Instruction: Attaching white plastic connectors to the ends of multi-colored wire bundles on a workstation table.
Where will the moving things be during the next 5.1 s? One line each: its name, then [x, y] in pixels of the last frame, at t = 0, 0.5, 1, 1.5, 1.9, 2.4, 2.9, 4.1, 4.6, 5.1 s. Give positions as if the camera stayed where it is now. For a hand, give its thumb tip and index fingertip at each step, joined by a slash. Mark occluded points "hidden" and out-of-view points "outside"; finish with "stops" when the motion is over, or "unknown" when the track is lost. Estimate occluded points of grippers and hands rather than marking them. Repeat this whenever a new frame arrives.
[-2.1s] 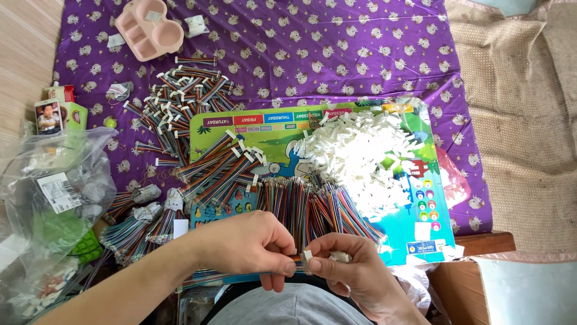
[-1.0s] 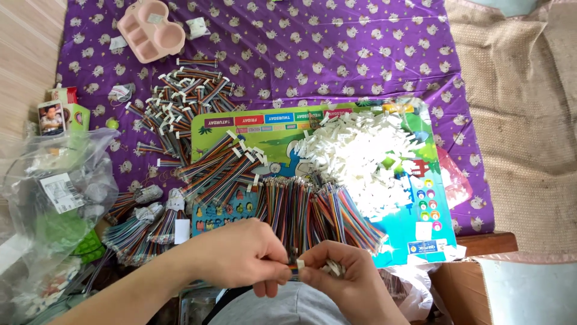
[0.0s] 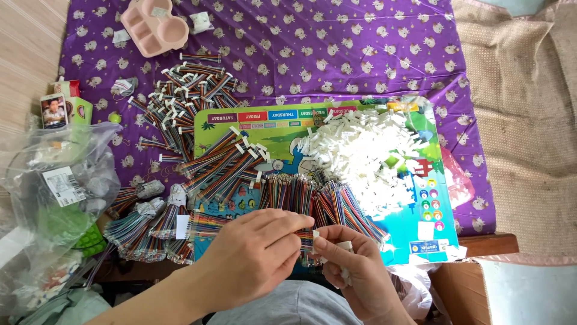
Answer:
multi-colored wire bundle: [216, 227] [216, 227] [216, 228] [219, 226] [220, 223] [202, 173] hidden hidden hidden hidden
handful of white plastic connectors: [344, 253] [346, 252] [345, 248] [345, 245] [340, 259] hidden hidden [345, 259] [342, 272] [351, 270]
multi-colored wire bundle: hidden hidden hidden hidden hidden hidden hidden [320, 205] [308, 220] [298, 266]
left hand: [302, 250]/[296, 248] [303, 247]/[296, 250] [302, 251]/[294, 254] [300, 252]/[293, 255] [301, 246]/[292, 251] [253, 172]/[251, 171] [332, 238]/[324, 249] [331, 245]/[344, 239] [310, 185]/[319, 198] [341, 234]/[326, 252]
right hand: [316, 241]/[318, 239] [317, 242]/[320, 242] [316, 242]/[319, 240] [317, 241]/[321, 240] [316, 240]/[317, 240] [382, 221]/[398, 250] [353, 258]/[361, 265] [315, 256]/[339, 279] [311, 273]/[329, 292] [335, 212]/[323, 218]

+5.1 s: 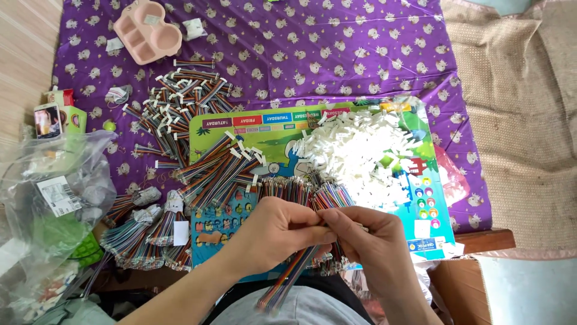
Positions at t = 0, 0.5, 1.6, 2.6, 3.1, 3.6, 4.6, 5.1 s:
handful of white plastic connectors: [347, 269] [356, 266] [347, 248] [348, 255] [351, 262] [346, 264] [343, 261] hidden
multi-colored wire bundle: [294, 267] [289, 270] [308, 226] [256, 280] [249, 279] [243, 282] [297, 255] [237, 232]
white plastic connector: hidden hidden hidden [318, 254] [320, 265] [314, 267] [313, 251] [281, 209]
left hand: [335, 234]/[321, 253] [329, 239]/[335, 245] [314, 228]/[319, 236] [309, 274]/[306, 283] [306, 276]/[300, 287] [302, 278]/[289, 286] [307, 261]/[292, 279] [272, 221]/[277, 221]
right hand: [329, 213]/[318, 218] [334, 216]/[321, 225] [347, 226]/[322, 200] [320, 258]/[312, 251] [322, 270]/[310, 257] [318, 271]/[310, 258] [313, 257]/[308, 248] [336, 228]/[323, 230]

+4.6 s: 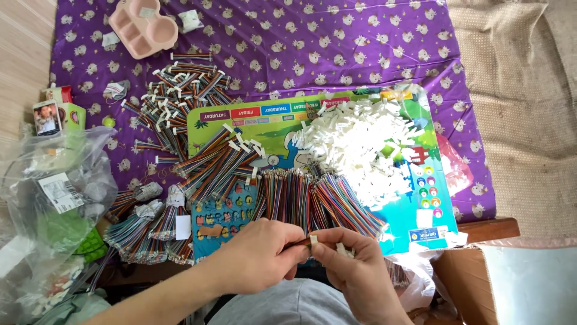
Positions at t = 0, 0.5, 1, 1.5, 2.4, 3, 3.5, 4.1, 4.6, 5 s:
handful of white plastic connectors: [344, 250] hidden hidden hidden hidden [355, 237] [354, 240] [353, 245] hidden hidden
multi-colored wire bundle: [298, 245] [238, 223] hidden hidden hidden hidden hidden hidden hidden hidden
white plastic connector: [314, 241] [281, 200] hidden hidden hidden hidden hidden hidden hidden hidden
multi-colored wire bundle: hidden hidden hidden [334, 185] [301, 255] [293, 259] [291, 265] [287, 266] [280, 270] [278, 276]
left hand: [308, 251]/[293, 269] [273, 213]/[278, 213] [292, 197]/[296, 190] [339, 227]/[355, 223] [333, 227]/[327, 240] [328, 236]/[325, 243] [327, 239]/[325, 248] [321, 237]/[327, 240] [321, 239]/[324, 245] [318, 241]/[325, 245]
right hand: [314, 247]/[310, 239] [337, 218]/[325, 220] [376, 241]/[382, 243] [336, 234]/[334, 245] [331, 201]/[323, 218] [325, 202]/[310, 214] [329, 207]/[315, 221] [328, 205]/[338, 233] [320, 208]/[313, 225] [319, 216]/[309, 223]

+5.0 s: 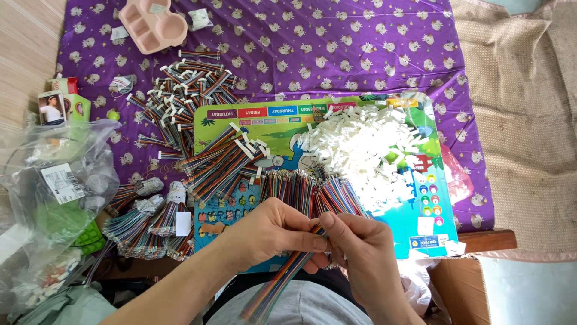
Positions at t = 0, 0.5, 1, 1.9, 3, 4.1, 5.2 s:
handful of white plastic connectors: hidden hidden [343, 248] [364, 274] [356, 253] [350, 255] [380, 292]
multi-colored wire bundle: [283, 275] [277, 271] [271, 262] [259, 266] [252, 267] [304, 244] hidden
left hand: [325, 242]/[331, 247] [328, 229]/[328, 242] [316, 237]/[319, 248] [317, 261]/[306, 274] [312, 261]/[301, 272] [314, 250]/[296, 267] [353, 227]/[369, 219]
right hand: [326, 218]/[314, 225] [334, 214]/[322, 216] [330, 228]/[319, 208] [330, 258]/[322, 249] [322, 254]/[318, 248] [319, 248]/[316, 243] [371, 241]/[372, 245]

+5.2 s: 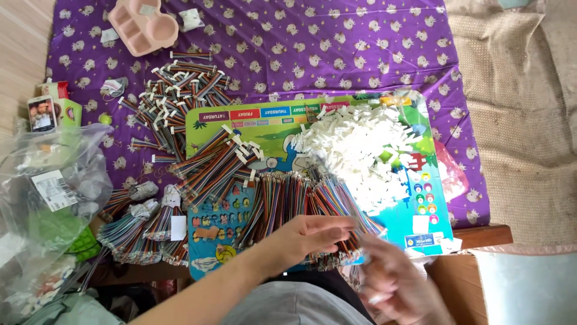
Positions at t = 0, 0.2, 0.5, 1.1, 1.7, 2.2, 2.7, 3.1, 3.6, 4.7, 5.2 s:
handful of white plastic connectors: [375, 296] [365, 270] hidden hidden hidden [349, 240] [339, 244] [342, 261] [338, 243] [343, 255] [343, 257]
multi-colored wire bundle: [347, 217] [330, 203] [325, 194] [305, 220] [294, 269] [285, 247] [279, 261] [307, 241] [314, 264] [248, 273] [247, 273]
left hand: [345, 234]/[362, 224] [342, 227]/[339, 239] [337, 242]/[349, 235] [303, 175]/[314, 188] [332, 233]/[335, 243] [317, 220]/[323, 230] [315, 237]/[317, 251] [312, 243]/[315, 257] [314, 269]/[310, 280] [299, 270]/[290, 280] [298, 275]/[284, 284]
right hand: [366, 244]/[367, 248] [361, 234]/[343, 250] [336, 245]/[322, 251] [323, 274]/[307, 268] [329, 208]/[321, 219] [360, 205]/[334, 194] [327, 213]/[317, 196] [318, 228]/[306, 228] [307, 240]/[303, 245] [315, 263]/[309, 250] [317, 269]/[314, 258]

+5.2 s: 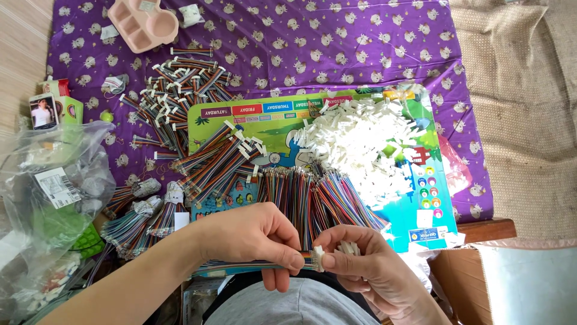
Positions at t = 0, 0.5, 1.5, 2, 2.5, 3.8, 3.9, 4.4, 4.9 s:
handful of white plastic connectors: [348, 248] [346, 248] [347, 251] [345, 254] [341, 258] [349, 248] [349, 248] [349, 248] [341, 246]
multi-colored wire bundle: [252, 265] [251, 266] [249, 270] [247, 273] [302, 260] [307, 245] [308, 244] [294, 244] [294, 239]
white plastic connector: [318, 256] [316, 255] [315, 257] [314, 247] [310, 257] [318, 242] [320, 240] [317, 242] [312, 236]
left hand: [303, 266]/[290, 275] [303, 266]/[291, 277] [302, 267]/[286, 277] [306, 262]/[295, 273] [300, 269]/[285, 280] [305, 247]/[286, 266] [307, 245]/[289, 266] [304, 253]/[285, 267] [309, 250]/[293, 266]
right hand: [322, 260]/[318, 250] [319, 255]/[315, 248] [318, 261]/[314, 249] [314, 255]/[311, 243] [305, 264]/[305, 257] [319, 250]/[314, 237] [317, 247]/[314, 237] [319, 248]/[314, 239] [312, 242]/[310, 235]

